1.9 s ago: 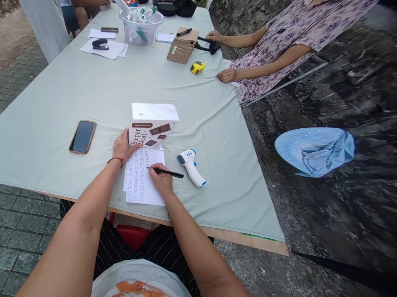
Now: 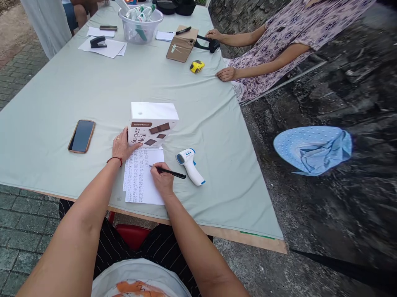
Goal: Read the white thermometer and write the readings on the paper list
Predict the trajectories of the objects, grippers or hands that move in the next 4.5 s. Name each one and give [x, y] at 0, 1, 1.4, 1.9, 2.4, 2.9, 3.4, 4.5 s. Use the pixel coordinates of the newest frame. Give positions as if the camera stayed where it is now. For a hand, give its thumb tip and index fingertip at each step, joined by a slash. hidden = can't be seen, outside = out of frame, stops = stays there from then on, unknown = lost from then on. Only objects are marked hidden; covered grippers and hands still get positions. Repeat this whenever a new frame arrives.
white and blue infrared thermometer: [190, 166] [190, 166] [190, 166] [188, 160] [182, 149] [158, 133] [158, 132] [158, 137]
black pen: [168, 172] [161, 173] [151, 170] stops
left hand: [140, 144]/[132, 128] [134, 135]/[127, 127] [131, 134]/[129, 131] [130, 134]/[130, 130] [131, 134]/[130, 131] [131, 134]/[130, 130] [131, 134]/[130, 130] [137, 139]/[130, 131]
right hand: [154, 168]/[153, 168] [160, 165]/[158, 154] [161, 166]/[157, 156] [177, 163]/[184, 154] [173, 156]/[174, 155] [151, 138]/[150, 141] [149, 136]/[149, 137] [150, 142]/[150, 146]

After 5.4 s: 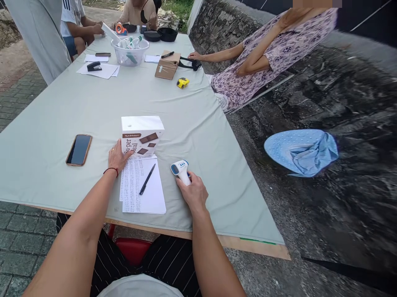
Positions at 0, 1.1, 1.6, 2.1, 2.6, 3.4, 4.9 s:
black pen: [147, 179] [168, 178] [159, 181] stops
right hand: [178, 178]/[186, 172] [154, 175]/[153, 174] [148, 178]/[147, 179] stops

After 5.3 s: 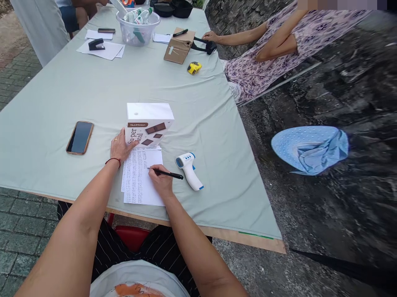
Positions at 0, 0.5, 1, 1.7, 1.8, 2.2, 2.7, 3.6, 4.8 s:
white and blue infrared thermometer: [189, 170] [189, 170] [189, 170] [179, 159] [176, 152] [158, 135] [156, 134] [155, 135] [171, 163]
black pen: [166, 173] [168, 174] [152, 173] stops
white Super Meal box: [149, 125] [150, 125] [145, 126] [144, 127] stops
left hand: [137, 141]/[129, 130] [136, 141]/[129, 130] [131, 135]/[127, 130] stops
right hand: [152, 170]/[150, 170] [154, 169]/[152, 170] [162, 169]/[152, 160] [175, 161]/[176, 162] [173, 156]/[169, 158] [149, 141]/[150, 144] [146, 139]/[147, 141] [146, 139]/[146, 141] [164, 167]/[161, 170]

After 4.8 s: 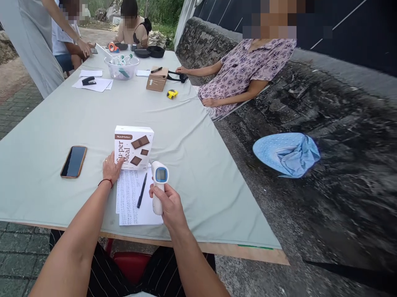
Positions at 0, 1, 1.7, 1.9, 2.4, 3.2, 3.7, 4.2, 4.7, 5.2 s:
white and blue infrared thermometer: [159, 182] [182, 176] [187, 187] stops
black pen: [142, 191] [142, 191] [144, 192] [141, 194] [158, 195] stops
right hand: [154, 186]/[153, 189] [173, 183]/[179, 177] [152, 184]/[144, 179] [151, 186]/[147, 186] [146, 191]/[145, 188] [145, 191]/[144, 193] stops

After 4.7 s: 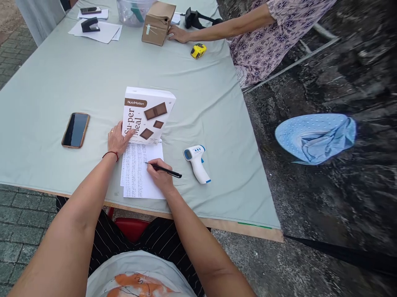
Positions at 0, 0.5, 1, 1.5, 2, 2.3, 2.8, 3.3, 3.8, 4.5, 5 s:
white and blue infrared thermometer: [197, 163] [197, 163] [197, 163] [197, 163] [197, 163] [197, 163] [197, 163] [190, 155] [152, 147] [148, 146] [148, 147]
black pen: [164, 170] [164, 170] [166, 170] [165, 170] [166, 170] [169, 172] [161, 153] stops
right hand: [151, 165]/[149, 167] [150, 165]/[149, 168] [152, 165]/[150, 167] [151, 166]/[150, 167] [153, 165]/[151, 166] [154, 164]/[152, 165] [170, 161]/[160, 151] [182, 162]/[185, 159] [145, 152]/[145, 155] [141, 150]/[142, 154] [140, 150]/[142, 154]

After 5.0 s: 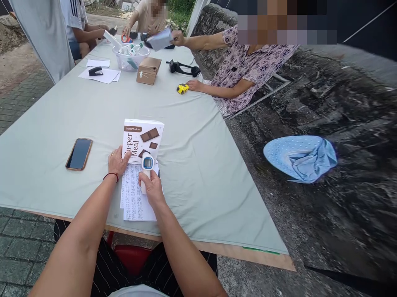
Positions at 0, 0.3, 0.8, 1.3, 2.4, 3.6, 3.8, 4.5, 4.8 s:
white and blue infrared thermometer: [146, 169] [162, 173] [201, 180] [188, 178] [190, 186] stops
black pen: [159, 174] [159, 174] [159, 174] [159, 174] [163, 181] [163, 190] stops
left hand: [128, 152]/[126, 148] [130, 151]/[127, 148] [129, 151]/[125, 148] [134, 155]/[126, 147] [137, 158]/[130, 148] stops
right hand: [140, 172]/[142, 175] [154, 176]/[154, 181] [185, 185]/[182, 189] [182, 183]/[187, 181] [163, 184]/[163, 185] [149, 188]/[150, 189] stops

